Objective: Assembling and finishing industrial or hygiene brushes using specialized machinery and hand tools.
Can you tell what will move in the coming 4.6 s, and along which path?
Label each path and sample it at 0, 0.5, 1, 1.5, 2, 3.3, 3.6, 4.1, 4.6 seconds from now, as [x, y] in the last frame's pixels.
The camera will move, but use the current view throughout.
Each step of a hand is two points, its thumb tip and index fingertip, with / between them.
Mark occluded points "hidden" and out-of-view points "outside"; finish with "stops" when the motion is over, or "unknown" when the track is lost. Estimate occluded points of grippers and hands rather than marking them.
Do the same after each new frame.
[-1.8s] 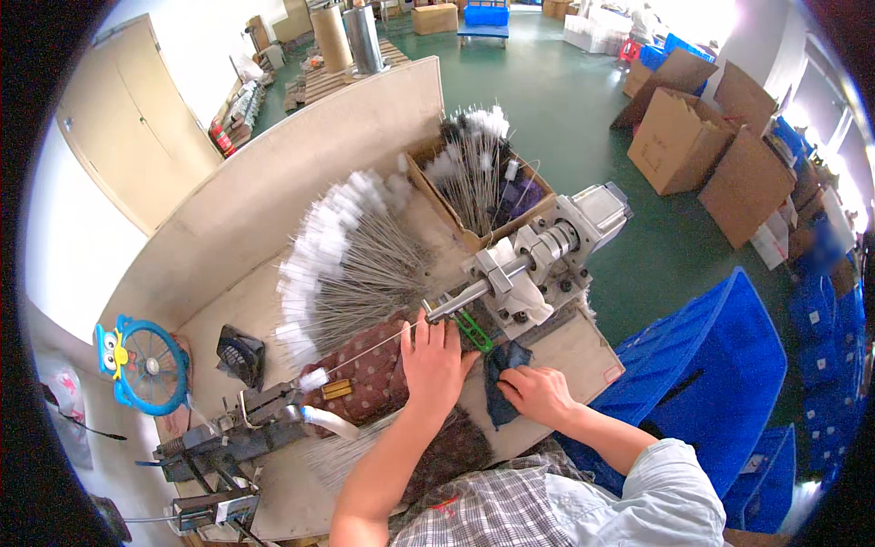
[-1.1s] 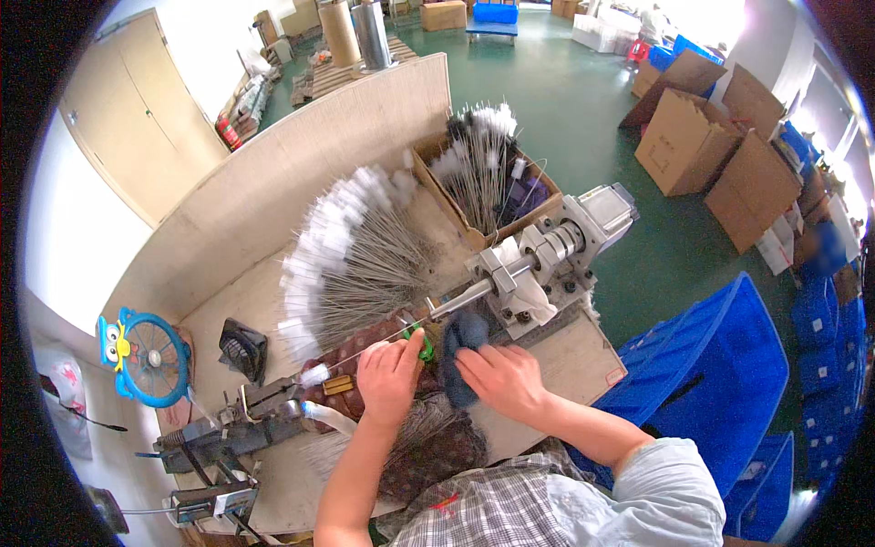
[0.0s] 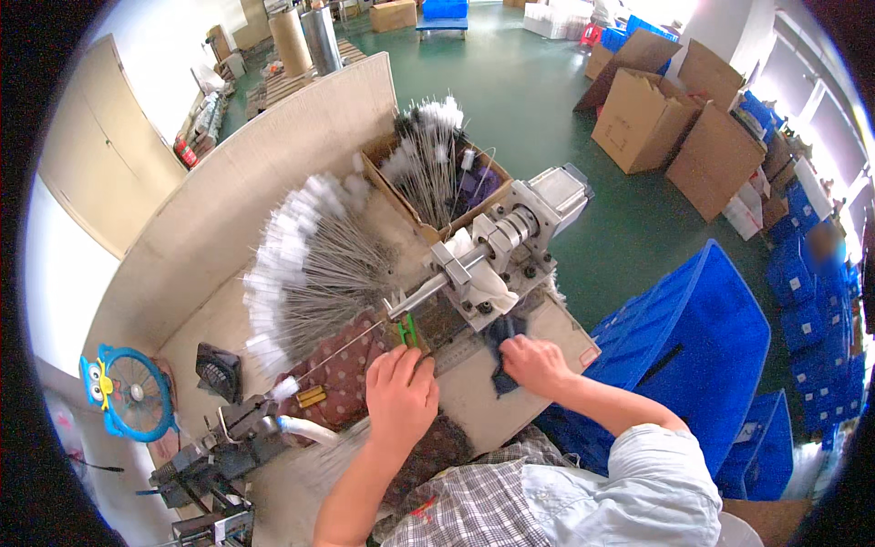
dark blue rag: [503, 350] [573, 329] [577, 323] [575, 329] [493, 380] [448, 390] stops
dark brown polka-dot pad: [435, 451] [435, 451] [435, 451] [435, 451] [435, 451] [435, 451] [416, 456] [422, 453] [406, 472]
left hand: [428, 379]/[427, 363] [468, 361]/[464, 343] [479, 351]/[477, 347] [524, 366]/[526, 354] [429, 407]/[427, 395] outside [446, 467]/[441, 448] [391, 494]/[389, 479] [318, 527]/[307, 517]
right hand: [505, 362]/[507, 356] [577, 311]/[572, 310] [577, 305]/[574, 303] [576, 313]/[571, 312] [497, 384]/[495, 373] [463, 445]/[446, 427] [466, 440]/[441, 410] [464, 440]/[443, 413] [469, 435]/[449, 409]

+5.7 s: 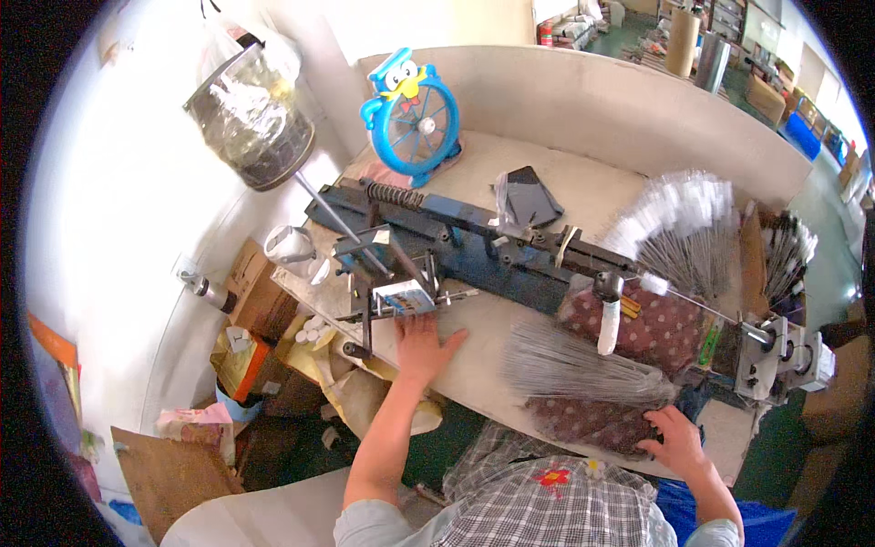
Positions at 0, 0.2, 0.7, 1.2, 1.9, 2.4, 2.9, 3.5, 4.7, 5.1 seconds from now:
yellow woven sack: [362, 397] [362, 397] [362, 397] [362, 397] [383, 393] [383, 390] [394, 383] [396, 390] [381, 380] [386, 378]
left hand: [460, 333]/[422, 308] [486, 328]/[464, 298] [436, 341]/[431, 325] [432, 351]/[423, 334] [381, 390]/[378, 387] [380, 351]/[396, 342] [404, 334]/[416, 329] [372, 350]/[395, 338] [316, 325]/[347, 311] [318, 325]/[354, 306]
right hand: [642, 449]/[651, 417] [639, 450]/[650, 420] [638, 450]/[647, 420] [641, 449]/[649, 418] [643, 444]/[650, 416] [648, 443]/[654, 417] [650, 441]/[659, 417] [485, 422]/[471, 413] [436, 418]/[426, 407] [424, 408]/[412, 381]

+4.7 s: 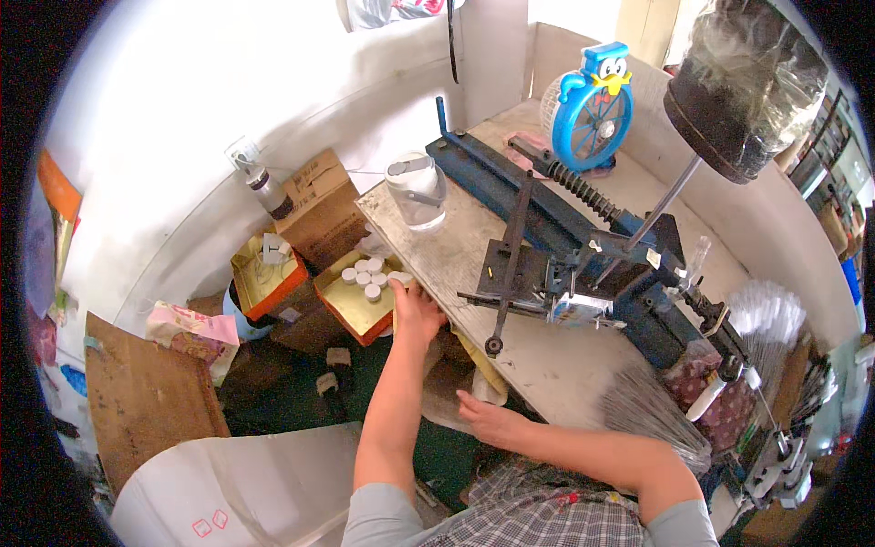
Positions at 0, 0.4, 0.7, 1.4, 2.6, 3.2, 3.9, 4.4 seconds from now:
left hand: [392, 277]/[427, 273] [392, 277]/[435, 270] [385, 253]/[432, 247] [390, 270]/[415, 277] [426, 331]/[456, 333] [443, 386]/[454, 378] [609, 376]/[645, 375] [718, 455]/[709, 457]
right hand: [492, 423]/[484, 409] [475, 406]/[473, 374] [500, 394]/[503, 379] [470, 379]/[493, 356] [489, 438]/[475, 416] [546, 467]/[545, 450] [720, 473]/[723, 461] [691, 516]/[698, 505]

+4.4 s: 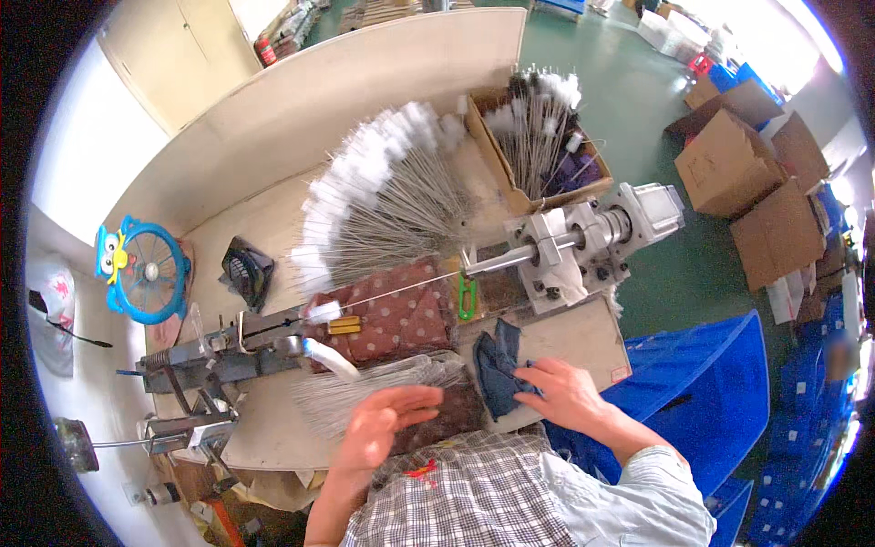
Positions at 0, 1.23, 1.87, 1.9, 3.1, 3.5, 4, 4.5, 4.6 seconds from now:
dark blue rag: [498, 366] [445, 394] [300, 454] [298, 455] [257, 411] [239, 407] stops
white-wrapped lever handle: [330, 358] [330, 358] [330, 358] [330, 358] [339, 348] [267, 376] stops
white-bristled wire brush: [380, 295] [380, 295] [380, 295] [380, 295] [380, 295] [380, 295] [400, 292] [394, 302] [383, 293]
left hand: [380, 409]/[414, 384] [450, 414]/[448, 378] [324, 451]/[296, 433] [323, 454]/[295, 436] [291, 417]/[269, 404] [302, 444]/[287, 431] [264, 425]/[259, 427] [312, 430]/[303, 419] [318, 414]/[309, 404]
right hand: [521, 398]/[521, 377] [513, 372]/[511, 362] [405, 405]/[397, 395] [403, 405]/[397, 395] [364, 395]/[351, 376] [360, 379]/[327, 353] [453, 278]/[448, 269] [438, 282]/[431, 278] [436, 289]/[431, 285]

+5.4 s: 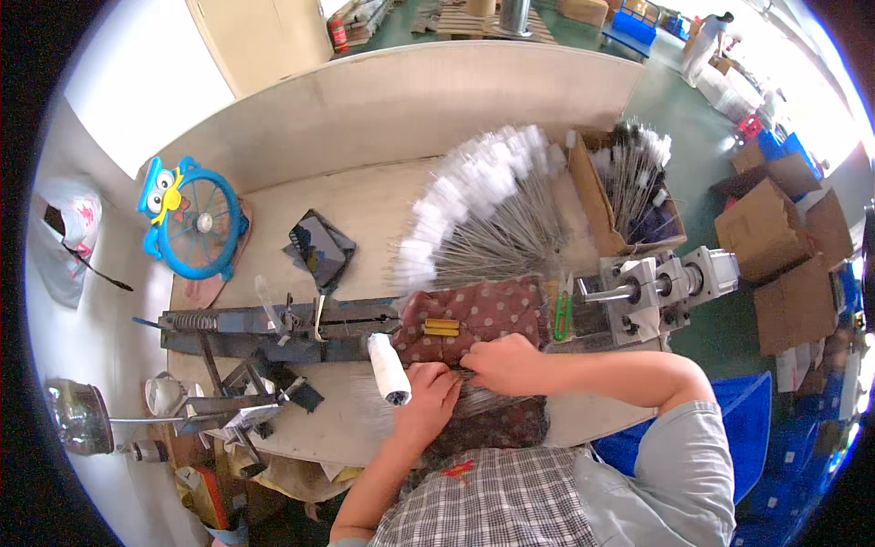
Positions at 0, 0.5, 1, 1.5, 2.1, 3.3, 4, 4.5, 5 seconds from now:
white-wrapped lever handle: [388, 369] [388, 369] [388, 369] [388, 369] [384, 371] [407, 357] stops
thin folded metal wire: [462, 368] [487, 295] [515, 294] [496, 300] [497, 308] [489, 312] stops
small brass bristle clamp: [440, 327] [440, 327] [440, 327] [440, 327] [440, 327] [440, 327] [467, 339] [506, 308] [509, 315]
left hand: [462, 384]/[456, 380] [526, 374]/[528, 351] [531, 287]/[538, 286] [536, 302]/[546, 301] [395, 364]/[401, 360] [344, 379]/[343, 377] [298, 391]/[307, 390] [458, 324]/[468, 323] [448, 322]/[456, 321]
right hand: [479, 383]/[474, 368] [580, 269]/[571, 261] [584, 295]/[573, 288] [578, 307]/[567, 290] [419, 328]/[420, 321] [588, 349]/[575, 325] [479, 343]/[478, 326] [517, 310]/[510, 293] [522, 313]/[515, 298]

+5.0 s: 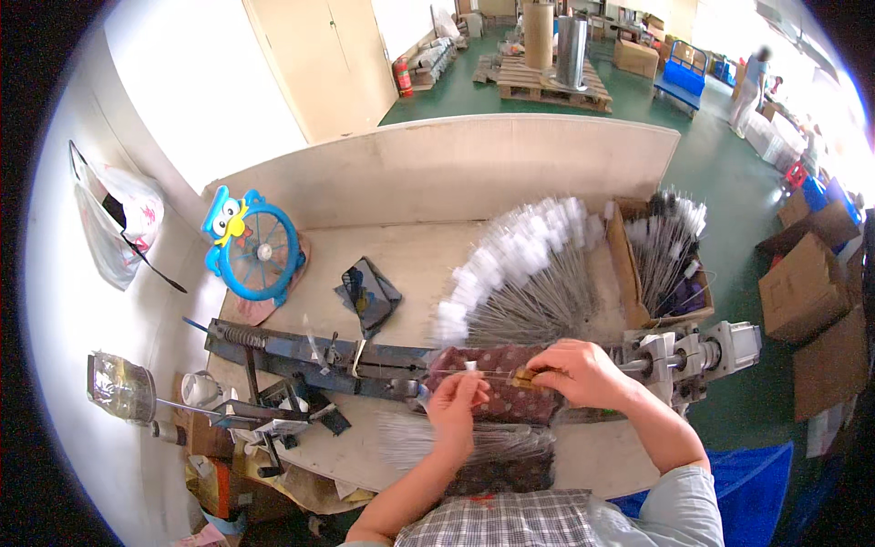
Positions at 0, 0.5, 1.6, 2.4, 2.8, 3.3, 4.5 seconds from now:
small brass bristle clamp: [524, 377] [464, 372] hidden hidden hidden hidden [457, 384]
tuft of white bristles: [470, 368] [456, 369] [451, 370] [455, 367] [460, 370] [459, 370] [468, 371]
left hand: [473, 377]/[481, 376] [448, 377]/[467, 385] [449, 380]/[453, 371] [448, 376]/[451, 368] [442, 380]/[450, 372] [421, 376]/[446, 367] [237, 456]/[251, 454]
right hand: [538, 376]/[534, 362] [467, 371]/[465, 361] [470, 387]/[459, 368] [477, 386]/[469, 367] [467, 384]/[466, 360] [481, 382]/[482, 359] [510, 432]/[520, 428]

